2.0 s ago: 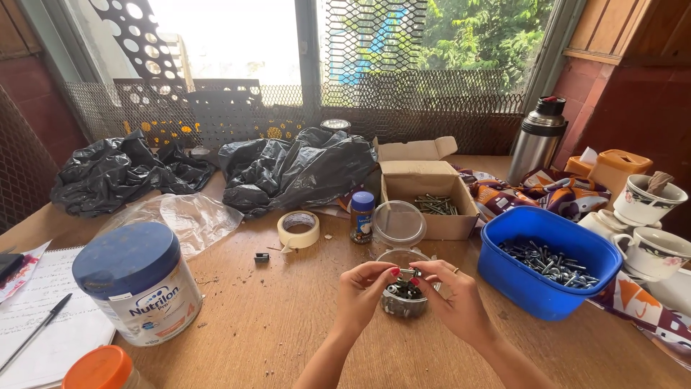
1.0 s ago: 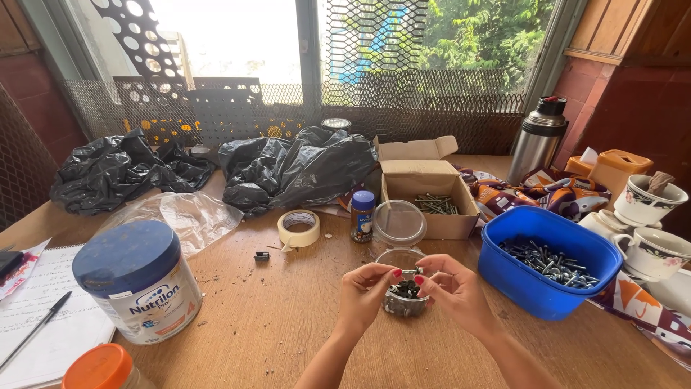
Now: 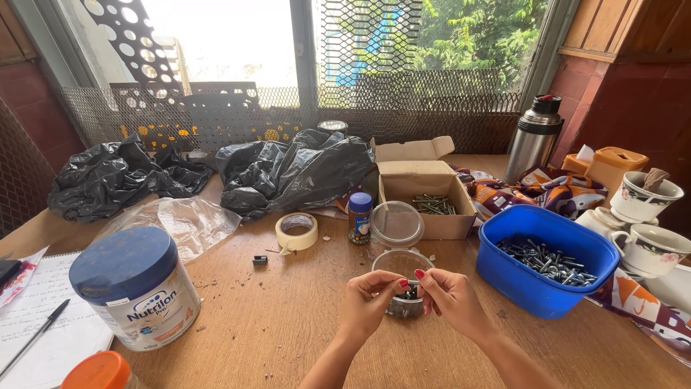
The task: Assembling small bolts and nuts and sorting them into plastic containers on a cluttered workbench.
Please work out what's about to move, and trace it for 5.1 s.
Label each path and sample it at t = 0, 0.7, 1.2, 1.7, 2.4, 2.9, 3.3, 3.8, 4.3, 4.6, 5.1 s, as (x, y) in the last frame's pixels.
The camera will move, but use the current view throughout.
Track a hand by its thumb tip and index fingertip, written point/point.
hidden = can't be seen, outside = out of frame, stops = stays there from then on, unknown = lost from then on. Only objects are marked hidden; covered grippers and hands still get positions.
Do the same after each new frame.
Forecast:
right hand: (419, 274)/(420, 300) (415, 279)/(413, 290) (420, 273)/(424, 302) (414, 286)/(413, 277) (420, 272)/(423, 306) (413, 286)/(411, 277) (422, 273)/(433, 308) (413, 286)/(413, 276) (420, 275)/(429, 304) (421, 274)/(410, 290) (413, 285)/(411, 277)

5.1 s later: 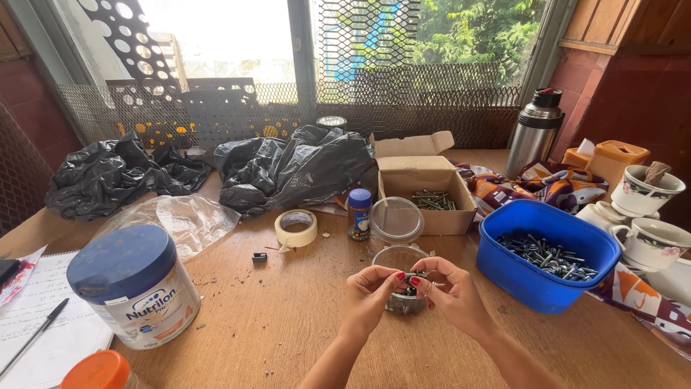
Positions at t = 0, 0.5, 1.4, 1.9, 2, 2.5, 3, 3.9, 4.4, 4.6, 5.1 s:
left hand: (402, 275)/(404, 275) (412, 283)/(413, 284) (411, 283)/(413, 283) (401, 274)/(403, 277) (402, 274)/(403, 278) (404, 277)/(406, 279) (413, 285)/(413, 287) (409, 283)/(411, 280) (410, 284)/(410, 272) stops
right hand: (413, 281)/(412, 273) (419, 268)/(434, 305) (421, 274)/(426, 305) (409, 287)/(410, 272) (408, 288)/(408, 274) (414, 280)/(410, 277) (422, 270)/(428, 304) (421, 274)/(425, 303) (415, 279)/(410, 292) (418, 274)/(419, 298) (413, 279)/(412, 291)

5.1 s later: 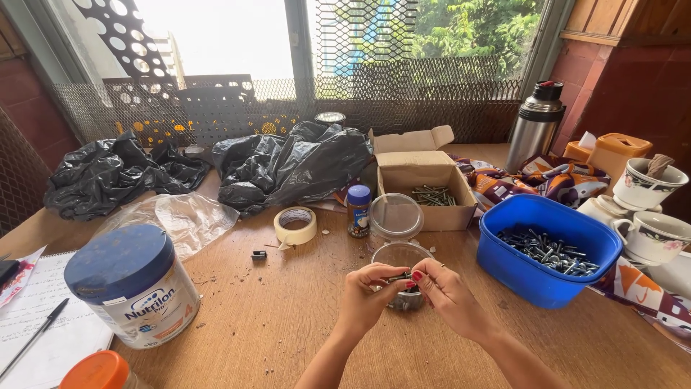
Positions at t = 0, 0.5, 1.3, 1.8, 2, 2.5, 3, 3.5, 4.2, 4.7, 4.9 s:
right hand: (412, 276)/(412, 287) (417, 268)/(424, 298) (415, 279)/(411, 278) (417, 269)/(426, 300) (419, 270)/(405, 282) (418, 276)/(413, 273) (418, 268)/(428, 301) (413, 275)/(407, 276) (417, 270)/(418, 298) (414, 276)/(409, 275) (417, 278)/(415, 275)

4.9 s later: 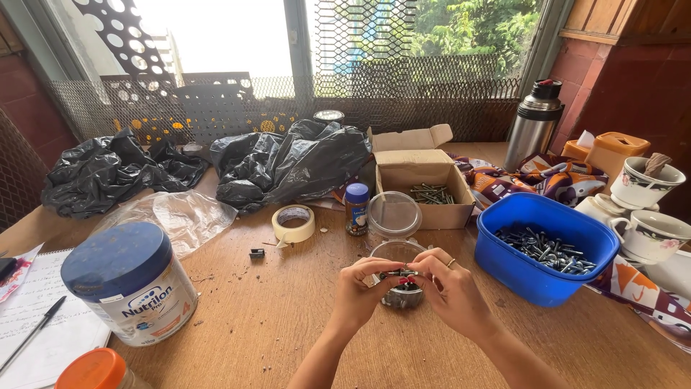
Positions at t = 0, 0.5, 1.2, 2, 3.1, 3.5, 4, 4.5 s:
right hand: (415, 276)/(412, 274) (416, 268)/(418, 294) (417, 276)/(413, 273) (415, 267)/(416, 288) (416, 264)/(422, 292) (412, 277)/(412, 274) (412, 280)/(411, 267) (418, 265)/(418, 286)

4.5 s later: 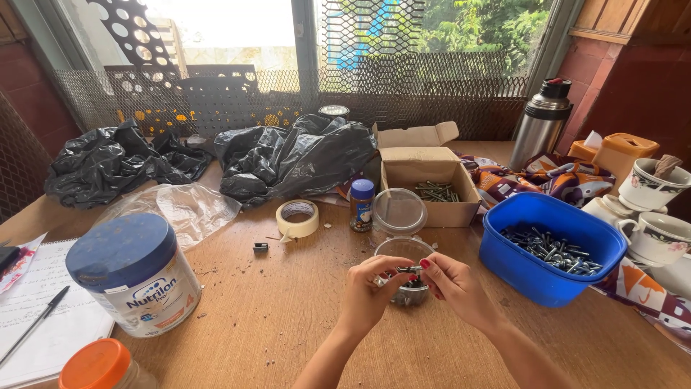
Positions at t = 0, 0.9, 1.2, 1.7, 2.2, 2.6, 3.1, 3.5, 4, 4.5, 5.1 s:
silver screw: (411, 269) (414, 270) (412, 265) (418, 267) (404, 262) (413, 270) (421, 256) (448, 235) hidden hidden hidden
left hand: (413, 275)/(414, 266) (409, 277)/(414, 266) (408, 272)/(406, 260) (409, 278)/(411, 268) (399, 266)/(398, 255) (407, 274)/(409, 264) (404, 272)/(402, 262) (408, 276)/(402, 265) (410, 276)/(401, 265) (413, 280)/(406, 271) (412, 278)/(406, 270)
right hand: (424, 263)/(423, 284) (424, 261)/(428, 289) (418, 274)/(416, 267) (428, 255)/(422, 292) (427, 261)/(425, 265) (422, 261)/(419, 284) (430, 257)/(431, 254) (448, 224)/(451, 227) (492, 173)/(498, 174) (532, 243)/(540, 248) (516, 208)/(508, 208)

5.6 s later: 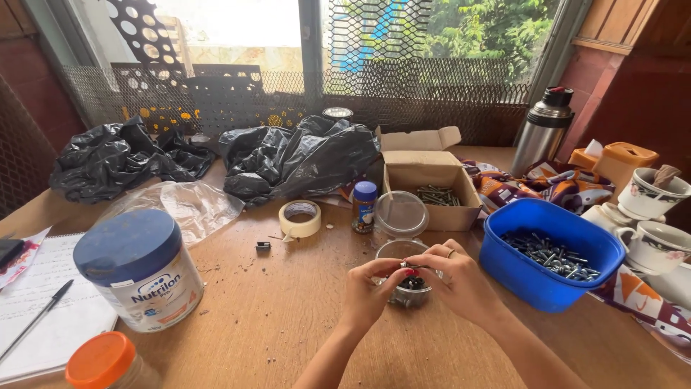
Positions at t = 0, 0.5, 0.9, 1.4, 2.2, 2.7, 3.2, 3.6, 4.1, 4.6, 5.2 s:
silver screw with washer: (408, 266) (428, 265) (419, 260) (422, 268) (424, 270) (423, 267) (422, 265) (424, 272) (422, 264) stops
left hand: (408, 272)/(407, 265) (417, 280)/(418, 273) (399, 267)/(403, 260) (405, 272)/(408, 267) (406, 274)/(408, 269) (403, 270)/(407, 265) (400, 267)/(404, 262) (408, 274)/(411, 270) (400, 268)/(404, 263) stops
right hand: (417, 272)/(407, 260) (430, 266)/(426, 255) (430, 270)/(426, 253) (434, 260)/(431, 284) (434, 263)/(432, 287) (428, 272)/(427, 269) (425, 278)/(428, 262) (433, 264)/(433, 286) (428, 274)/(426, 263) (433, 263)/(432, 287) (427, 272)/(424, 268)

